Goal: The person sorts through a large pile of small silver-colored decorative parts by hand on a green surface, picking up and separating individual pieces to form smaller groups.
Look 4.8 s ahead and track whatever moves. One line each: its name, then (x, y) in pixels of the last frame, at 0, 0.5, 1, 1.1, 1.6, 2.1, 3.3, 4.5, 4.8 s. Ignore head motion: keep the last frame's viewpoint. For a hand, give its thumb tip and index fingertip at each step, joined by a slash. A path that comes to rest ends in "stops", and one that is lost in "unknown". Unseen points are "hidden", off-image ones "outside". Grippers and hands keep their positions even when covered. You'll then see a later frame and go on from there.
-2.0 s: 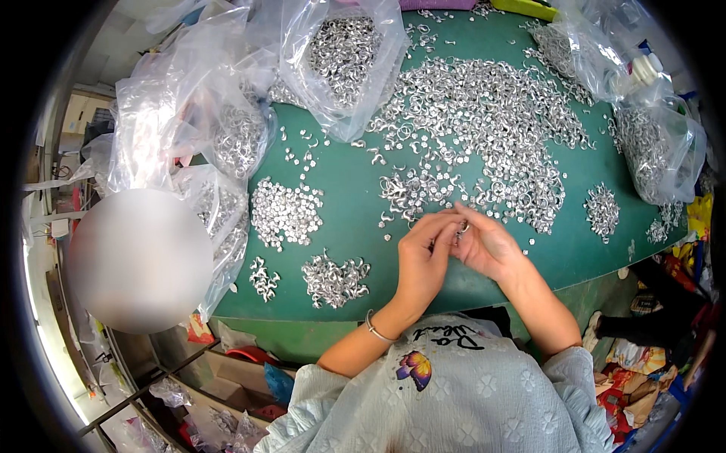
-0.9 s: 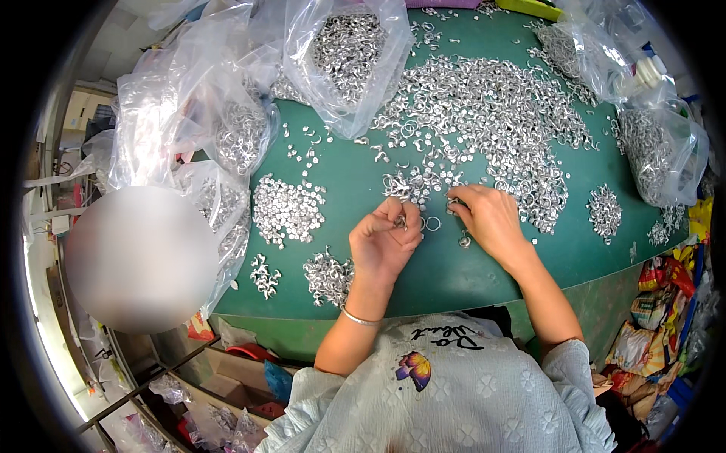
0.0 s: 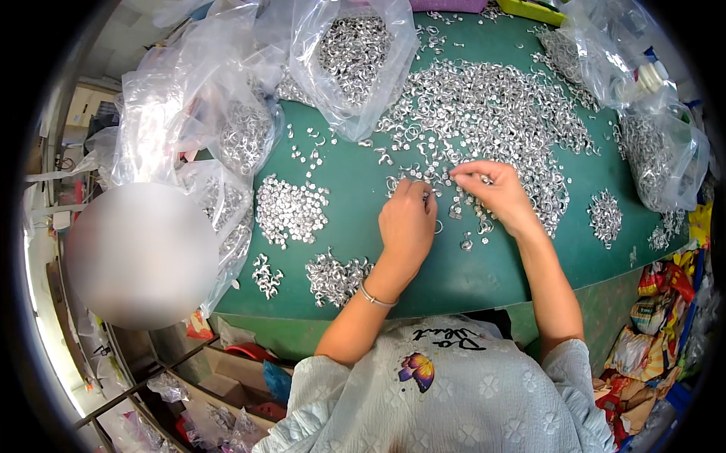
handful of silver ring parts: (400, 221) (398, 220) (433, 225) (433, 228) (421, 239) hidden (405, 242) (377, 200) (387, 216)
small bunch of silver parts: hidden (468, 180) (475, 217) (477, 219) (489, 197) hidden hidden (477, 196) (474, 210)
left hand: (432, 195)/(425, 189) (422, 211)/(421, 206) (431, 202)/(439, 202) (437, 207)/(446, 207) (426, 217)/(439, 213) (419, 212)/(434, 211) (429, 235)/(429, 224) (390, 205)/(385, 198) (395, 200)/(390, 191)
right hand: (463, 177)/(455, 176) (449, 185)/(454, 184) (446, 219)/(447, 218) (446, 223)/(447, 218) (477, 176)/(467, 178) (466, 171)/(456, 177) (465, 6)/(477, 21) (453, 198)/(455, 196) (446, 210)/(448, 209)

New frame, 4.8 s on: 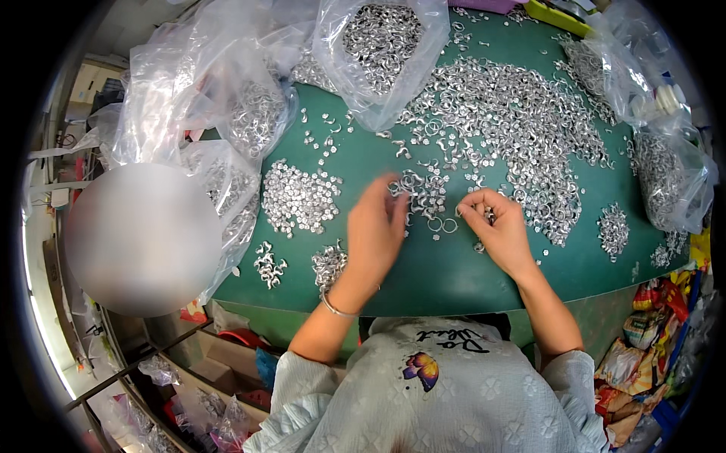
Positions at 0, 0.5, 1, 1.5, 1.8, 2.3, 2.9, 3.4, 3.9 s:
handful of silver ring parts: (400, 213) (417, 248) (408, 229) (399, 213) hidden hidden hidden (417, 242) hidden
small bunch of silver parts: (489, 214) hidden hidden hidden hidden (501, 189) (488, 202) (549, 229) hidden
left hand: (409, 197)/(405, 187) (422, 224)/(438, 230) (419, 217)/(413, 206) (405, 216)/(401, 206) (403, 219)/(397, 203) (417, 207)/(412, 189) (430, 213)/(422, 199) (441, 239)/(446, 230) (415, 228)/(428, 224)
right hand: (460, 211)/(462, 211) (452, 202)/(451, 193) (444, 199)/(444, 192) (460, 205)/(457, 195) (461, 209)/(456, 201) (476, 191)/(476, 190) (487, 184)/(473, 181) (562, 212)/(543, 197) (607, 222)/(611, 212)

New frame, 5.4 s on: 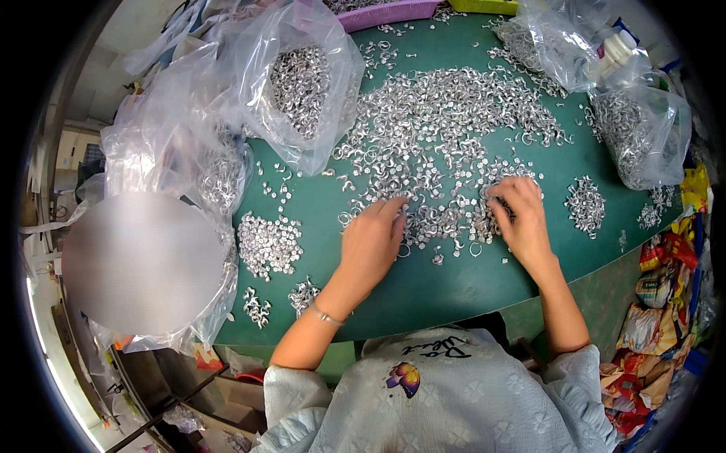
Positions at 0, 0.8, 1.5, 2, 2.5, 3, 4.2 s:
handful of silver ring parts: hidden hidden (389, 240) (390, 240) (392, 241) (409, 231) hidden
left hand: (406, 220)/(405, 204) (384, 205)/(380, 197) (395, 215)/(401, 216) (395, 217)/(402, 219) (396, 214)/(405, 215) (403, 213)/(417, 211) (409, 186)/(406, 176)
right hand: (492, 207)/(491, 196) (459, 180)/(459, 178) (448, 183)/(452, 174) (457, 176)/(450, 175) (456, 207)/(437, 190) (439, 221)/(424, 207) (447, 179)/(454, 169)

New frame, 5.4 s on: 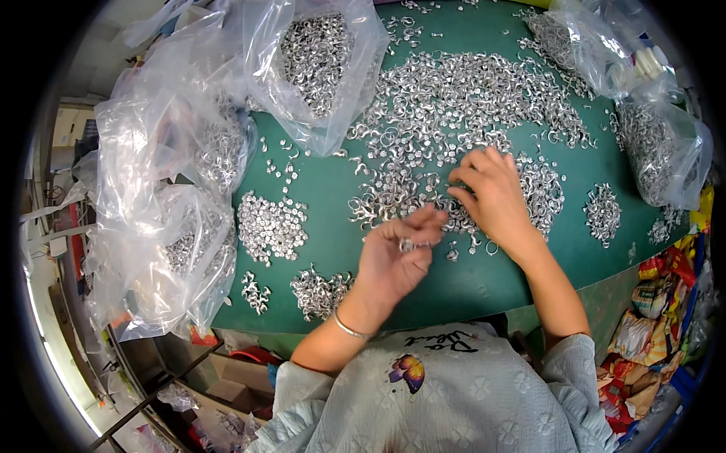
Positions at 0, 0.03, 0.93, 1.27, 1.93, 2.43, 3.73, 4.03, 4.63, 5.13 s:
handful of silver ring parts: (406, 245) (408, 252) hidden hidden hidden hidden (425, 231) (406, 228) hidden hidden
small bunch of silver rings: hidden hidden hidden hidden (520, 192) (504, 203) hidden hidden hidden hidden
left hand: (413, 221)/(431, 203) (414, 228)/(432, 210) (403, 232)/(401, 214) (410, 220)/(410, 210) (429, 227)/(428, 214) (435, 223)/(434, 212) (426, 215)/(438, 212) (422, 225)/(434, 220) (424, 232)/(425, 221) (404, 228)/(405, 222)
right hand: (459, 189)/(461, 181) (457, 189)/(460, 182) (518, 193)/(513, 183) (461, 198)/(460, 192) (531, 175)/(527, 180) (482, 204)/(480, 201) (504, 198)/(504, 194) (487, 200)/(489, 197) (483, 228)/(483, 224) (496, 211)/(495, 204)

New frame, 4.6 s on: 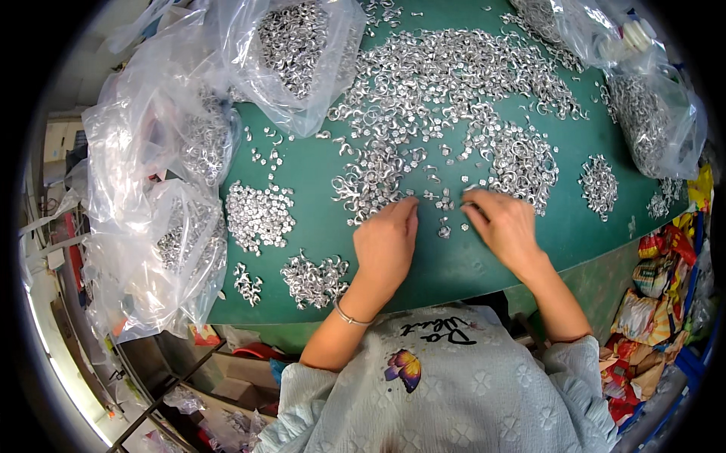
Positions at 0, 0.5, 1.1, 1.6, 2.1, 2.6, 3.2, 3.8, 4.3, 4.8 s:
small bunch of silver rings: hidden hidden hidden hidden hidden hidden (507, 152) (500, 164) (494, 174) (486, 169)
left hand: (412, 211)/(413, 200) (392, 207)/(392, 201) (400, 149)/(405, 129) (393, 168)/(398, 140) (408, 147)/(414, 129) (410, 175)/(414, 167) (420, 178)/(420, 162) (411, 217)/(418, 199) (419, 201)/(423, 198) (398, 177)/(411, 182)
right hand: (473, 204)/(473, 199) (486, 185)/(484, 178) (450, 125)/(458, 117) (464, 135)/(462, 117) (464, 124)/(463, 112) (489, 133)/(481, 142) (508, 131)/(501, 134) (476, 167)/(481, 163) (456, 176)/(457, 176) (439, 159)/(437, 149)

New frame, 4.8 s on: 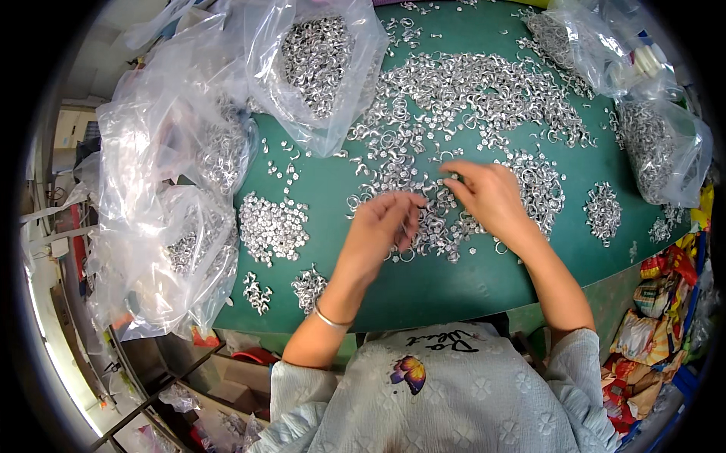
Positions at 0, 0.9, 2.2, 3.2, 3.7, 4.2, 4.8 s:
small bunch of silver rings: (496, 197) (482, 187) (484, 188) (441, 149) (447, 148) (458, 146) (475, 144)
left hand: (411, 202)/(423, 206) (425, 181)/(415, 178) (413, 188)/(425, 187) (382, 170)/(399, 178) (406, 144)/(398, 139) (398, 152)/(392, 147) (399, 158)/(409, 159)
right hand: (451, 185)/(449, 175) (471, 172)/(461, 167) (445, 193)/(452, 192) (422, 149)/(423, 139) (428, 153)/(437, 149) (419, 137)/(420, 130) (470, 128)/(464, 132)

